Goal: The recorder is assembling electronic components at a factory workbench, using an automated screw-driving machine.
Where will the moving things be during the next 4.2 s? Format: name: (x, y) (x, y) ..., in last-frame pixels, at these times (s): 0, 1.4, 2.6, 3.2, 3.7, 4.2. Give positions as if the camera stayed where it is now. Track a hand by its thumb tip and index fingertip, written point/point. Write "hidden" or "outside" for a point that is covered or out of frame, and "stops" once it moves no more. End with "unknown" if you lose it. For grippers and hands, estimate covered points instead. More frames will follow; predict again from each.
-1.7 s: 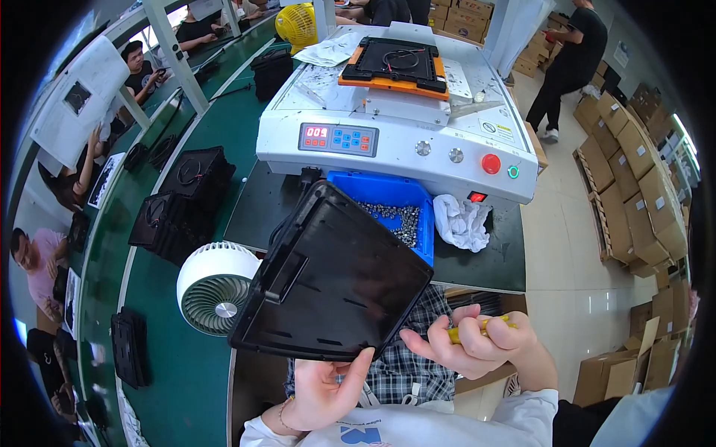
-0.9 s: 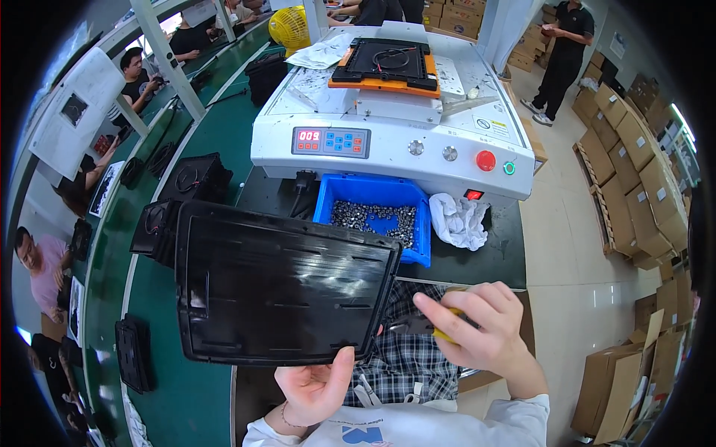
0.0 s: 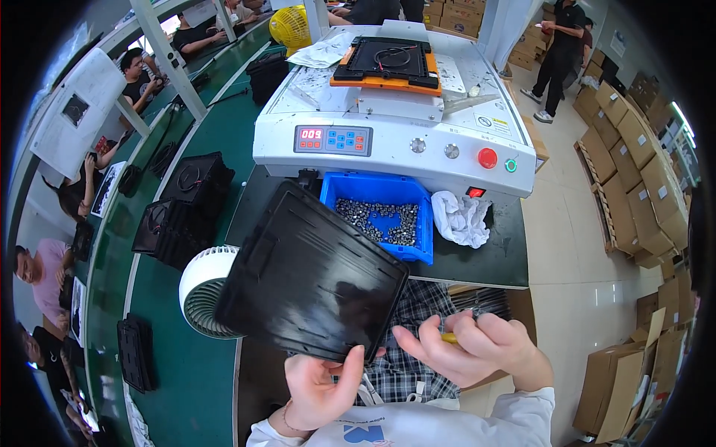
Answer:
black plastic panel: (313, 276) (345, 266) (318, 278) (295, 271) (313, 301) (280, 276)
yellow-handled cutting pliers: (447, 335) (441, 319) (425, 318) (415, 336) (410, 334) (426, 326)
left hand: (358, 354)/(356, 341) (365, 354)/(332, 311) (325, 347)/(307, 304) (361, 344)/(321, 309) (352, 344)/(348, 321) (314, 346)/(290, 309)
right hand: (458, 315)/(409, 320) (410, 328)/(418, 300) (417, 340)/(437, 281) (418, 340)/(418, 309) (421, 336)/(408, 307) (446, 319)/(420, 305)

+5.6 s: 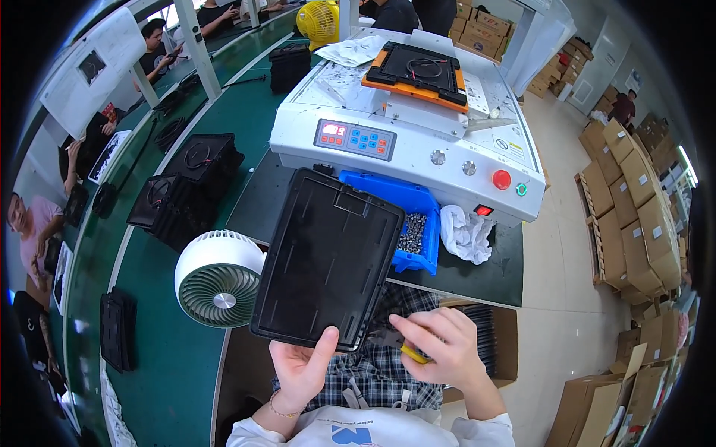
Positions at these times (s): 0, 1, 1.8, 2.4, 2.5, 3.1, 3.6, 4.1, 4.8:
black plastic panel: (328, 260) (327, 282) (323, 275) (317, 304) (308, 299) (293, 326) (303, 292) (327, 306) (344, 310)
yellow-handled cutting pliers: (403, 345) (439, 352) (435, 330) (426, 337) (428, 341) (396, 347) (405, 333) (420, 342) (456, 321)
left hand: (331, 335)/(317, 309) (330, 335)/(325, 310) (303, 328)/(300, 289) (359, 352)/(332, 307) (347, 344)/(330, 308) (339, 346)/(335, 316) (336, 328)/(330, 299) (333, 346)/(335, 307) (357, 362)/(337, 317)
right hand: (412, 346)/(396, 320) (442, 333)/(394, 339) (437, 323)/(432, 307) (390, 354)/(414, 325) (388, 363)/(416, 319) (395, 353)/(398, 317) (431, 336)/(404, 319) (436, 342)/(415, 315) (425, 347)/(437, 320)

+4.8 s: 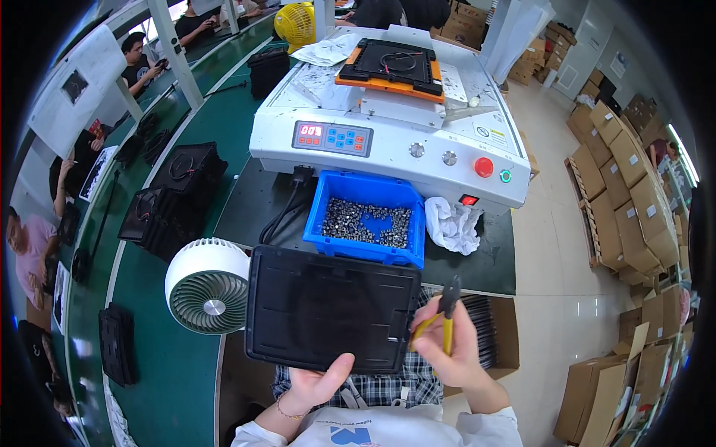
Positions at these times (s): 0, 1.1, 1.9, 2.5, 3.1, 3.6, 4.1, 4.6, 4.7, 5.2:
black plastic panel: (331, 310) (294, 297) (292, 288) (332, 295) (328, 296) (362, 310) (364, 268) (301, 272) (296, 276) (316, 314)
yellow-handled cutting pliers: (445, 314) (398, 339) (410, 323) (417, 323) (418, 322) (471, 319) (439, 333) (398, 358) stops
left hand: (348, 360)/(325, 317) (337, 338)/(337, 318) (305, 334)/(312, 302) (310, 326)/(342, 318) (309, 331)/(339, 313) (350, 361)/(350, 320) (366, 354)/(351, 310) (356, 348)/(333, 313) (348, 351)/(331, 316) (355, 358)/(359, 336)
right hand: (415, 341)/(425, 314) (416, 342)/(380, 327) (435, 324)/(412, 298) (431, 324)/(421, 301) (434, 322)/(426, 303) (446, 343)/(457, 324) (400, 350)/(424, 332) (407, 361)/(399, 336) (407, 361)/(399, 335) (402, 358)/(391, 329)

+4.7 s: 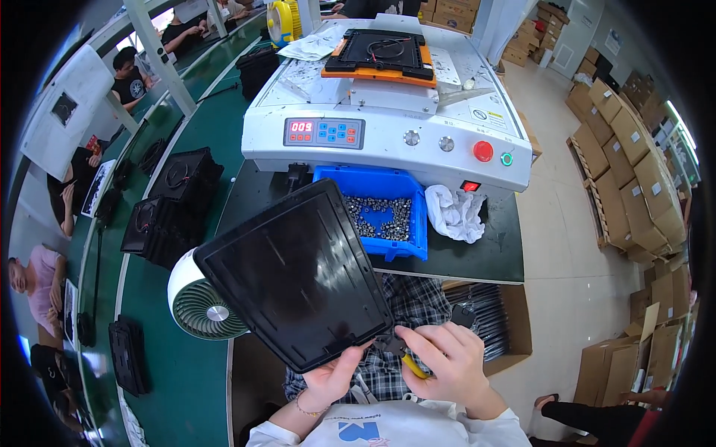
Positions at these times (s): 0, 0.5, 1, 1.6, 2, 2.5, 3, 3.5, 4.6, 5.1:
black plastic panel: (295, 277) (320, 313) (294, 277) (313, 275) (333, 273) (318, 265) (315, 269) (333, 281) (319, 278) (344, 298)
yellow-handled cutting pliers: (404, 354) (400, 351) (415, 327) (436, 327) (413, 339) (410, 341) (394, 347) (399, 337) (411, 319) (472, 264)
left hand: (353, 349)/(334, 316) (362, 356)/(365, 333) (290, 339)/(321, 306) (314, 337)/(309, 301) (343, 347)/(313, 307) (320, 332)/(298, 300) (330, 341)/(291, 314) (345, 343)/(329, 320) (292, 333)/(306, 299) (322, 358)/(306, 312)
right hand: (414, 357)/(404, 331) (409, 354)/(396, 326) (440, 328)/(418, 306) (426, 329)/(426, 302) (380, 356)/(392, 337) (405, 352)/(403, 318) (410, 349)/(390, 322) (415, 340)/(391, 324) (436, 319)/(423, 299) (446, 280)/(455, 262)

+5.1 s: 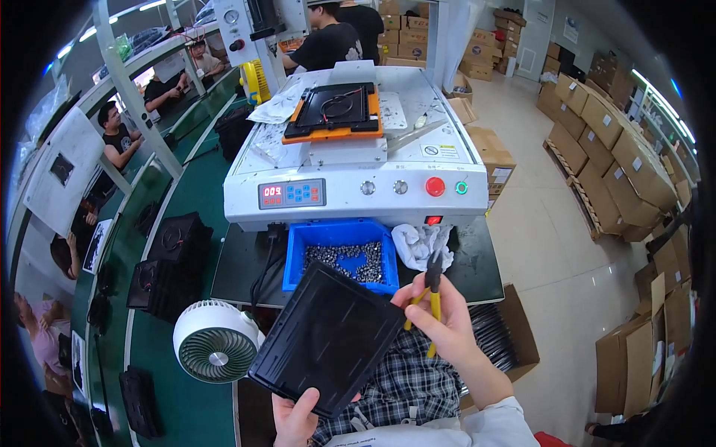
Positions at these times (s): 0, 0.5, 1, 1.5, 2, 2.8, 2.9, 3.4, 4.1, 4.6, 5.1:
black plastic panel: (327, 337) (326, 355) (133, 403) stops
yellow-handled cutting pliers: (433, 293) (400, 346) (385, 348) (416, 359) (473, 263) (453, 261) stops
black plastic panel with wire: (337, 107) (337, 107) (337, 107) (337, 107) (337, 107) (334, 108) (333, 111) (300, 93) (149, 371) (156, 380) (153, 366)
black plastic panel with wire: (177, 236) (177, 236) (177, 236) (177, 236) (177, 236) (177, 236) (177, 236) (177, 236) (177, 236) (179, 213) (340, 102)
left hand: (312, 391)/(295, 352) (283, 407)/(258, 380) (130, 428)/(128, 426) (138, 424)/(142, 434) (119, 391)/(111, 400) (182, 365)/(155, 355) (182, 362)/(157, 351) (159, 367)/(144, 358) (128, 396)/(129, 348) (136, 404)/(134, 365) (131, 384)/(138, 351)
right hand: (409, 311)/(417, 294) (382, 345)/(393, 332) (376, 364)/(372, 343) (412, 371)/(405, 330) (467, 264)/(482, 253) (333, 83)/(374, 92) (316, 91)/(373, 83) (262, 89)/(322, 60) (154, 277)/(141, 210) (181, 244)/(195, 176) (311, 133)/(376, 84)

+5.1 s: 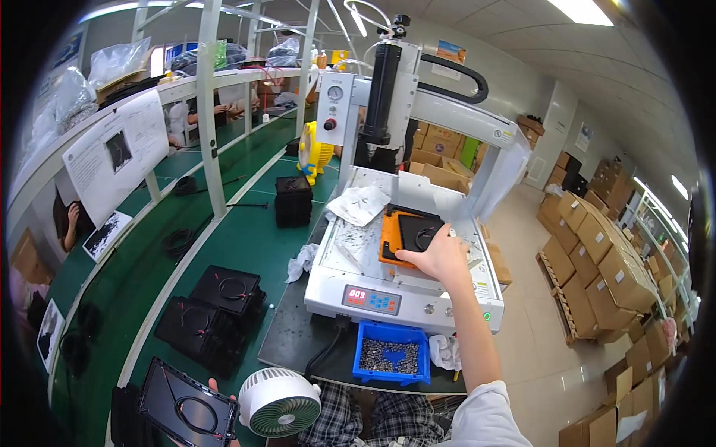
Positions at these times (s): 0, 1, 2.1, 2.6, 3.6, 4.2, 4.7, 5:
black plastic panel with wire: (188, 407) (193, 403) (167, 403) (168, 396) (172, 390) (182, 402) (182, 402) (179, 388)
stained white wiping paper: (358, 205) (358, 205) (356, 200) (351, 187) (351, 158) (339, 200) (354, 205) (354, 205)
left hand: (171, 424)/(178, 391) (181, 421)/(183, 383) (203, 429)/(156, 423) (198, 432)/(154, 430) (208, 429)/(169, 425) (211, 416)/(224, 444) (172, 428)/(189, 407) (177, 399)/(199, 378)
right hand: (399, 256)/(450, 228) (490, 314)/(504, 295) (353, 214)/(351, 217) (364, 185)/(374, 187) (363, 169)/(368, 161) (356, 197)/(373, 198) (359, 216)/(362, 194) (482, 314)/(488, 300)

